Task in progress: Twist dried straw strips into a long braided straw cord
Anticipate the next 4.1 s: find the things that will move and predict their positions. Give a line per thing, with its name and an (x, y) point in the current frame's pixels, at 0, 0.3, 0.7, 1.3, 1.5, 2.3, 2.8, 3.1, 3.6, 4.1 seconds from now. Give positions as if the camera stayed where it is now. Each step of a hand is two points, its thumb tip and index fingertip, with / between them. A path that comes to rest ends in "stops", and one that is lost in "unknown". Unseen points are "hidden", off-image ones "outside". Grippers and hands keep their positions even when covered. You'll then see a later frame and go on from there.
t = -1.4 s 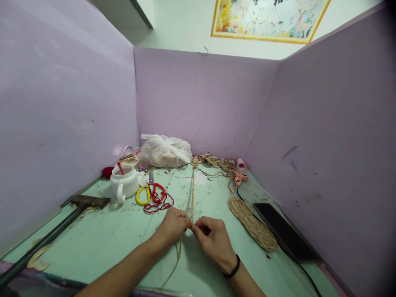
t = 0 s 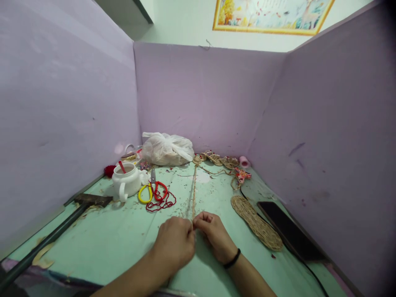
braided straw cord with loose ends: (193, 216) (195, 217) (200, 211) (193, 183) (187, 166) (185, 167) (190, 161) (193, 161) (186, 181) (193, 165)
left hand: (190, 231)/(188, 240) (193, 225)/(191, 235) (193, 219)/(207, 217) (195, 184)/(196, 188) (191, 167)/(190, 169) (186, 169)/(184, 169) (177, 155)/(183, 151) (181, 162)/(184, 163) (182, 177)/(185, 181) (189, 161)/(188, 167)
right hand: (194, 223)/(195, 226) (194, 218)/(198, 226) (201, 212)/(205, 220) (202, 185)/(197, 186) (187, 166)/(184, 169) (185, 169)/(186, 176) (189, 163)/(191, 167) (192, 160)/(193, 164) (187, 189)/(189, 192) (197, 166)/(194, 172)

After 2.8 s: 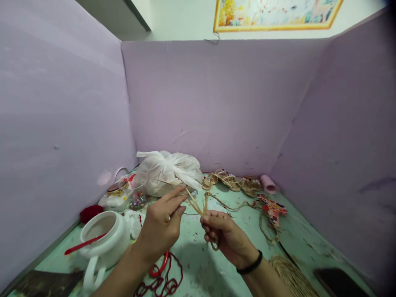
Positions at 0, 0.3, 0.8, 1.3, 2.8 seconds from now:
braided straw cord with loose ends: (203, 215) (207, 210) (200, 260) (210, 228) (206, 210)
left hand: (181, 206)/(190, 196) (188, 212)/(192, 210) (192, 254)/(198, 262) (202, 220)/(201, 227) (206, 214)/(209, 212)
right hand: (202, 218)/(204, 224) (206, 211)/(208, 217) (202, 278)/(206, 284) (220, 238)/(214, 244) (204, 212)/(204, 209)

